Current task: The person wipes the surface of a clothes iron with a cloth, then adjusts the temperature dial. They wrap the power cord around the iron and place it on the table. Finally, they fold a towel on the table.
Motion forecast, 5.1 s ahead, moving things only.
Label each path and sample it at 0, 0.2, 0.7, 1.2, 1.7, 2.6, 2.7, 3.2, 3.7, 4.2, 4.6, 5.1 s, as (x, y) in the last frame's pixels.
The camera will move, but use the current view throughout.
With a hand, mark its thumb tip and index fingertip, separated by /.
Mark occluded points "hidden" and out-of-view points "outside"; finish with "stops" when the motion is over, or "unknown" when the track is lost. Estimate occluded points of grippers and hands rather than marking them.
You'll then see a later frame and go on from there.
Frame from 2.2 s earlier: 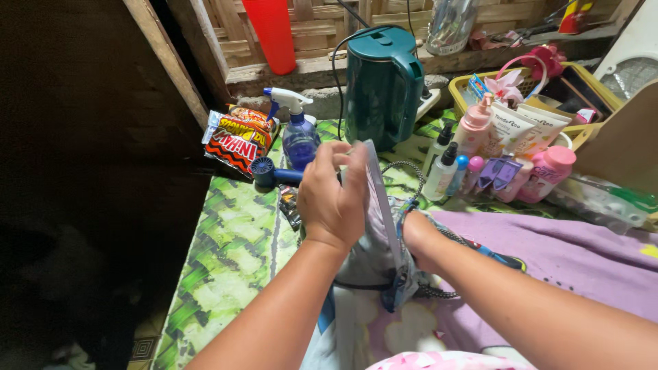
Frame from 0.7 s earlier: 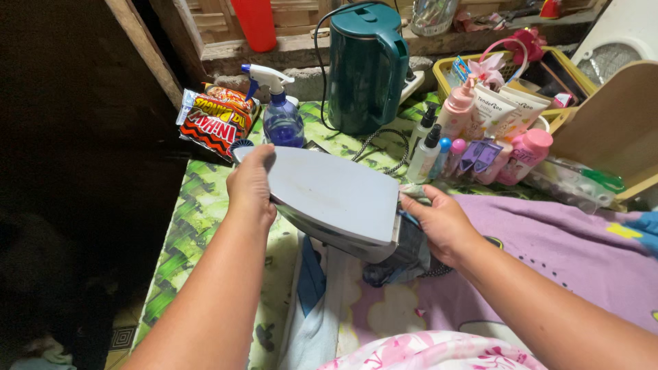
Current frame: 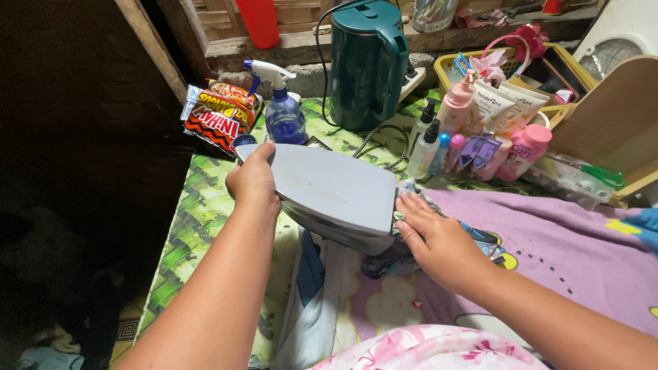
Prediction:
gray and black clothes iron: (325, 198) (326, 199) (320, 200) (329, 203) (329, 205) (339, 216) (345, 216) (360, 228) (375, 228) (414, 225) (350, 210) (345, 207)
blue patterned cloth: (416, 238) (416, 239) (413, 230) (410, 247) (415, 245) (426, 224) (431, 224) (446, 230) (440, 270) (442, 250) (402, 226) (399, 222)
left hand: (270, 143)/(267, 149) (273, 143)/(270, 149) (263, 148)/(262, 157) (271, 150)/(270, 152) (272, 150)/(270, 150) (283, 143)/(285, 146) (293, 141)/(295, 143) (334, 134)/(344, 140) (374, 133)/(377, 134) (460, 233)/(462, 198) (339, 254)/(337, 206) (341, 224)/(298, 187)
right hand: (403, 228)/(399, 203) (404, 227)/(400, 198) (404, 250)/(394, 218) (408, 209)/(405, 184) (416, 222)/(411, 193) (425, 212)/(406, 222) (438, 194)/(419, 205) (390, 195)/(373, 189) (396, 198)/(369, 209) (405, 178)/(400, 168) (379, 182)/(366, 177) (384, 166)/(373, 162)

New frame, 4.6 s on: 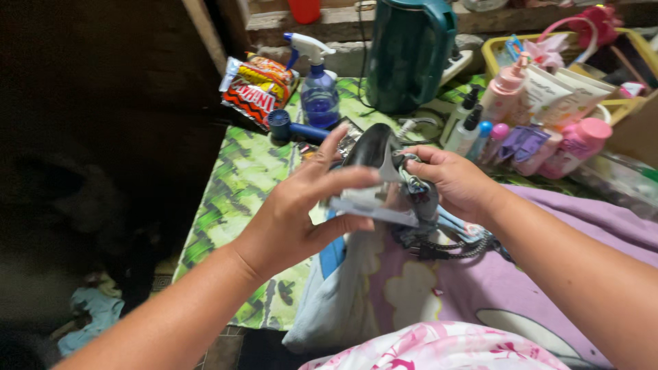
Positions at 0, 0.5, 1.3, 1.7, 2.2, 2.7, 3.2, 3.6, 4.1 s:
gray and black clothes iron: (375, 187) (372, 180) (381, 179) (339, 172) (365, 192) (379, 190) (359, 192) (358, 192) (364, 193)
blue patterned cloth: (427, 211) (423, 202) (417, 196) (479, 150) (421, 202) (422, 206) (423, 206) (417, 208) (435, 204)
left hand: (361, 225)/(363, 176) (366, 196)/(326, 157) (375, 188)/(345, 154) (265, 146)/(280, 134) (333, 170)/(351, 149) (354, 166)/(367, 147) (311, 180)/(334, 155) (319, 184)/(339, 154) (321, 179)/(343, 154)
right hand: (407, 164)/(394, 158) (415, 145)/(403, 141) (418, 161)/(404, 153) (557, 39)/(554, 38) (407, 140)/(392, 142) (410, 144)/(390, 150) (407, 136)/(399, 155) (390, 138)/(390, 158) (390, 153)/(378, 151)

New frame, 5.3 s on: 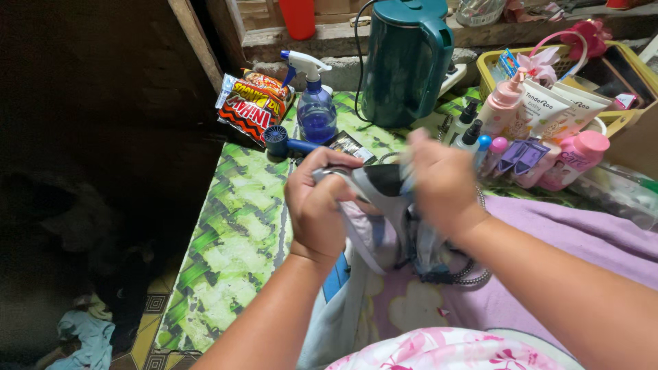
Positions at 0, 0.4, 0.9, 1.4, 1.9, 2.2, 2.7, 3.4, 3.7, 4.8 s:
gray and black clothes iron: (375, 208) (341, 201) (330, 203) (331, 203) (332, 202) (332, 202) (336, 204) (339, 200) stops
blue patterned cloth: (432, 231) (459, 235) (465, 234) stops
left hand: (338, 185)/(356, 166) (256, 172)/(270, 155) (241, 189)/(257, 173) (246, 186)/(260, 172) (247, 189)/(261, 173) (248, 185)/(262, 169) (255, 181)/(269, 165) (264, 174)/(277, 160) (267, 175)/(280, 159) (268, 173)/(281, 156)
right hand: (419, 141)/(415, 171) (466, 224)/(476, 218) (349, 205)/(367, 200) (350, 197)/(353, 211) (352, 199)/(353, 207) (350, 198)/(357, 199) (360, 202)/(359, 193) (366, 197)/(373, 196) (371, 203)/(371, 198) (367, 200)/(373, 204)

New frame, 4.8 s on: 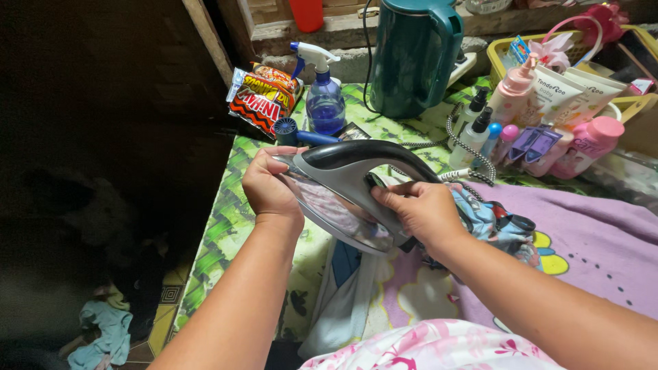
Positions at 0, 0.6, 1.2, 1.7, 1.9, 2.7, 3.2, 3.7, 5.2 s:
gray and black clothes iron: (354, 193) (344, 192) (331, 211) (330, 214) (330, 213) stops
left hand: (278, 166)/(290, 149) (258, 174)/(273, 160) (239, 209)/(258, 193) (237, 213)/(257, 197) (239, 212)/(258, 193) (242, 206)/(262, 189) stops
right hand: (377, 192)/(382, 196) (373, 201)/(376, 190) (360, 223)/(366, 205) (358, 229)/(364, 210) (357, 224)/(364, 209) (344, 211)/(358, 203) (341, 207)/(359, 205) (346, 206)/(359, 198) (346, 208)/(356, 200)

